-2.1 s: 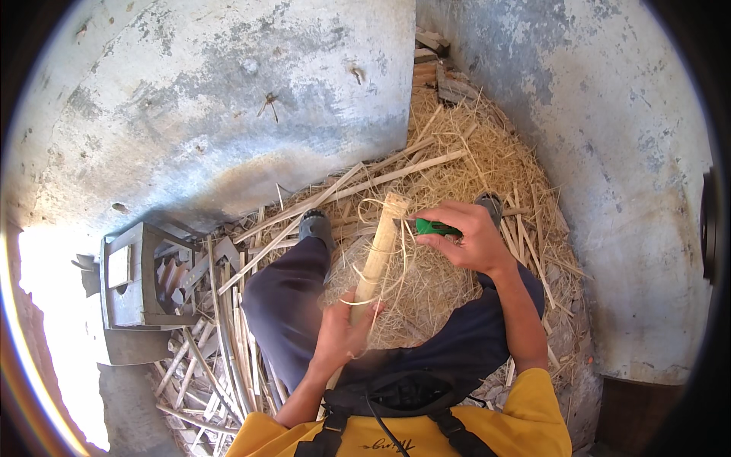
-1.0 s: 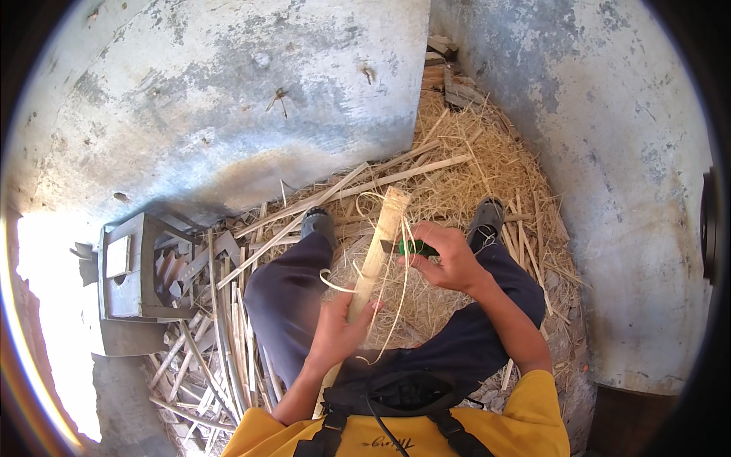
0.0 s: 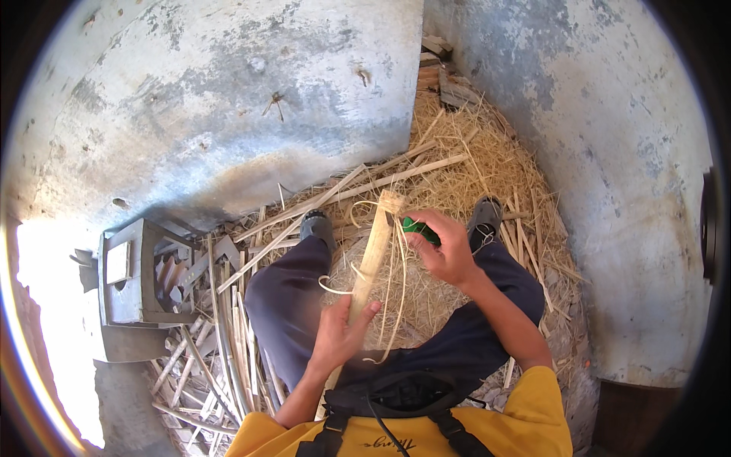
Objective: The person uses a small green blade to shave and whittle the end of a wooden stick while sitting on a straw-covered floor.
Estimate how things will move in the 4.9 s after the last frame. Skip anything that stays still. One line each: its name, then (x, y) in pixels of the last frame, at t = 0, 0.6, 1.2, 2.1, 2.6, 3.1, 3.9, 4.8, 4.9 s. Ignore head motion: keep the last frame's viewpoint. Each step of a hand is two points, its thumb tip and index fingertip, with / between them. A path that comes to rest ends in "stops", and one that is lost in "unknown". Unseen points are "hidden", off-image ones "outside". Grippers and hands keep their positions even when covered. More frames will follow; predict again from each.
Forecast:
flat bamboo stick: (367, 274) (357, 277) (366, 281) (371, 281) (371, 281) (367, 284) (373, 309) stops
green utility knife: (418, 228) (441, 200) (433, 237) (444, 217) (443, 220) (426, 231) (439, 228) stops
left hand: (378, 303)/(368, 303) (369, 298)/(359, 288) (380, 302)/(362, 298) (384, 306)/(363, 303) (383, 309)/(370, 307) (380, 312)/(372, 301) (347, 287)/(364, 306) (384, 250)/(383, 246) (384, 251)/(382, 246)
right hand: (404, 237)/(405, 218) (439, 203)/(433, 196) (418, 246)/(418, 230) (428, 226)/(429, 213) (430, 223)/(429, 216) (422, 232)/(422, 220) (412, 228)/(411, 214) (422, 235)/(413, 218) (420, 235)/(411, 218)

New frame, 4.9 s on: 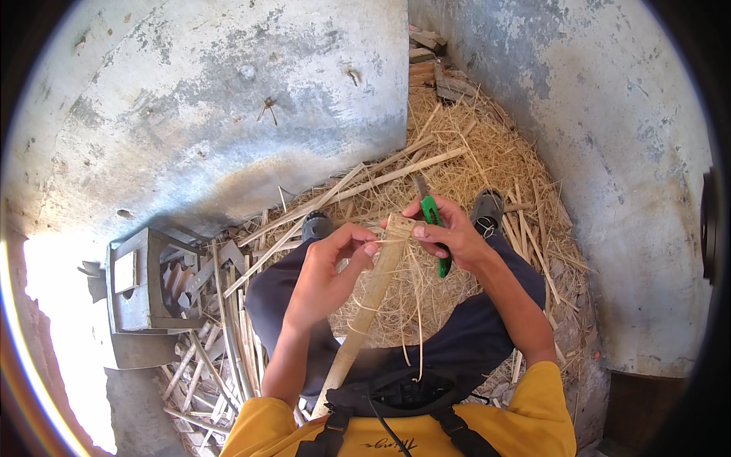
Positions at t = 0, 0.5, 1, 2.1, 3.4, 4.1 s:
flat bamboo stick: (368, 308) (378, 272) (362, 309) (372, 273) (363, 256) (363, 251)
green utility knife: (434, 224) (431, 226) (431, 227) (430, 223) (397, 249) (390, 248)
left hand: (375, 249)/(374, 244) (396, 290)/(393, 287) (353, 267)/(352, 262) (388, 265)/(378, 241) (365, 262)/(356, 263) (358, 256)/(352, 260)
right hand: (412, 231)/(403, 215) (407, 232)/(399, 215) (406, 232)/(399, 217) (400, 234)/(399, 215) (395, 253)/(393, 239) (392, 257)/(391, 245)

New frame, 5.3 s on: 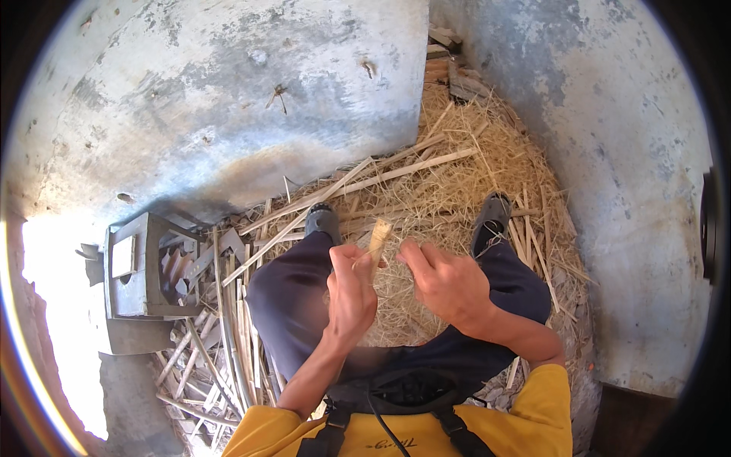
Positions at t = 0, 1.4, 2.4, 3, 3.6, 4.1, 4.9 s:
flat bamboo stick: (373, 251) (370, 248) (366, 288) (366, 286) (375, 259) (377, 252) (369, 278)
green utility knife: (404, 255) (394, 239) (416, 240) (408, 247) (399, 245) (394, 238) (404, 239)
left hand: (367, 254)/(359, 252) (362, 248)/(361, 250) (356, 244)/(363, 255) (356, 244)/(364, 255) (363, 243)/(367, 260) (365, 242)/(368, 256) (359, 239)/(369, 255)
right hand: (412, 263)/(412, 252) (394, 246)/(397, 239) (408, 244)/(407, 237) (401, 251)/(404, 243) (404, 254)/(403, 242) (402, 259)/(396, 243) (405, 244)/(407, 236)

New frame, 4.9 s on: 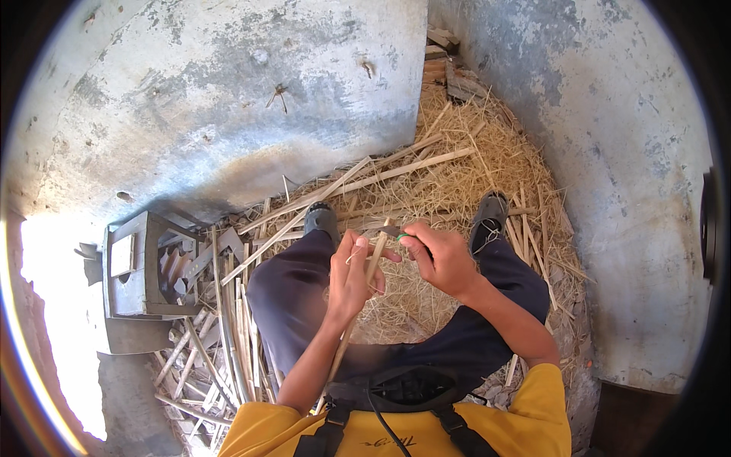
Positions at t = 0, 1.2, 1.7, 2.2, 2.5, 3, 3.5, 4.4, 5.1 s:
flat bamboo stick: (369, 274) (379, 250) (380, 269) (366, 306) (366, 306) (370, 306) (370, 306) (364, 283) (371, 281)
green utility knife: (403, 235) (391, 233) (430, 215) (427, 229) (423, 229) (431, 229) (437, 227) (476, 204) (446, 219)
left hand: (359, 235)/(369, 251) (364, 241)/(367, 254) (372, 239)/(377, 252) (374, 270)/(372, 267) (342, 218)/(336, 222) (257, 168)/(260, 167) (309, 207)/(304, 179) (370, 301)/(341, 257) (374, 300)/(357, 264)
right hand: (404, 240)/(406, 232) (402, 251)/(401, 240) (415, 215)/(414, 206) (403, 228)/(401, 219) (400, 225)/(399, 217) (410, 222)/(406, 214) (418, 218)/(412, 207) (459, 181)/(452, 180) (414, 223)/(421, 204)

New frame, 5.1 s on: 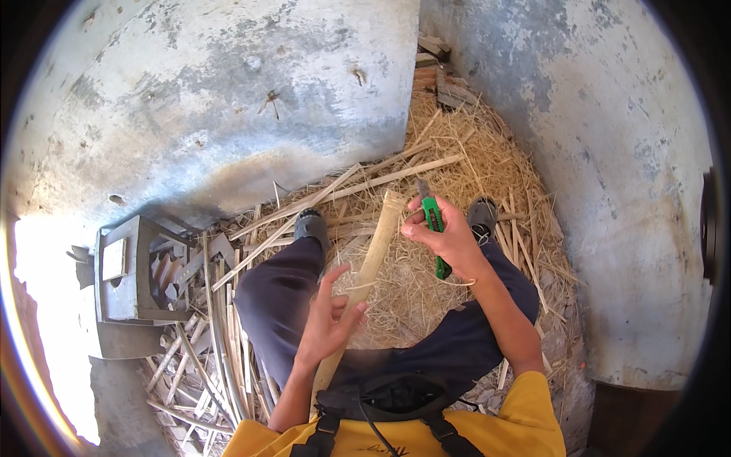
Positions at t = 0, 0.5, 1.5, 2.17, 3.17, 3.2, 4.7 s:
flat bamboo stick: (361, 286) (357, 301) (362, 269) (363, 272) (366, 272) (366, 272) (362, 265)
green utility knife: (434, 224) (433, 226) (433, 226) (426, 233) (426, 238) (426, 238) (422, 242)
left hand: (364, 304)/(347, 269) (332, 272)/(315, 245) (394, 257)/(388, 269) (395, 263)/(383, 274) (389, 261)/(383, 277) (389, 261)/(383, 277) (374, 255)/(378, 266)
right hand: (403, 228)/(410, 209) (402, 235)/(410, 210) (416, 239)/(417, 216) (415, 244)/(413, 223) (417, 251)/(412, 226) (416, 251)/(412, 227) (405, 255)/(405, 234)

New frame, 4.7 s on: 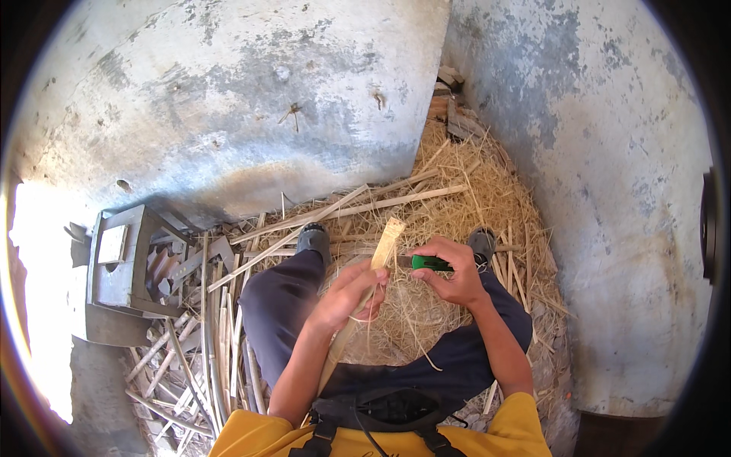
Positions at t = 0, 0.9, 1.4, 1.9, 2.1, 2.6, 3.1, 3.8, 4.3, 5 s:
flat bamboo stick: (370, 279) (373, 282) (375, 281) (378, 283) (380, 282) (378, 281) (379, 280) (356, 312) (355, 318) (358, 309)
green utility knife: (428, 263) (417, 255) (414, 252) (423, 256) (426, 256) (420, 255) (430, 246) (438, 238) (422, 246) (430, 246)
left hand: (383, 270)/(385, 282) (399, 273)/(394, 280) (398, 276)/(387, 279) (395, 275)/(388, 269) (399, 277)/(389, 275) (392, 274)/(381, 272) (398, 272)/(385, 274) (383, 289)/(365, 261) (367, 304)/(371, 300) (366, 303)/(368, 306)
right hand: (411, 274)/(413, 254) (408, 263)/(413, 241) (410, 260)/(414, 240) (410, 265)/(416, 256) (413, 262)/(415, 258) (413, 259)/(418, 247) (421, 249)/(428, 246) (422, 241)/(428, 231) (395, 250)/(396, 230) (404, 254)/(406, 238)

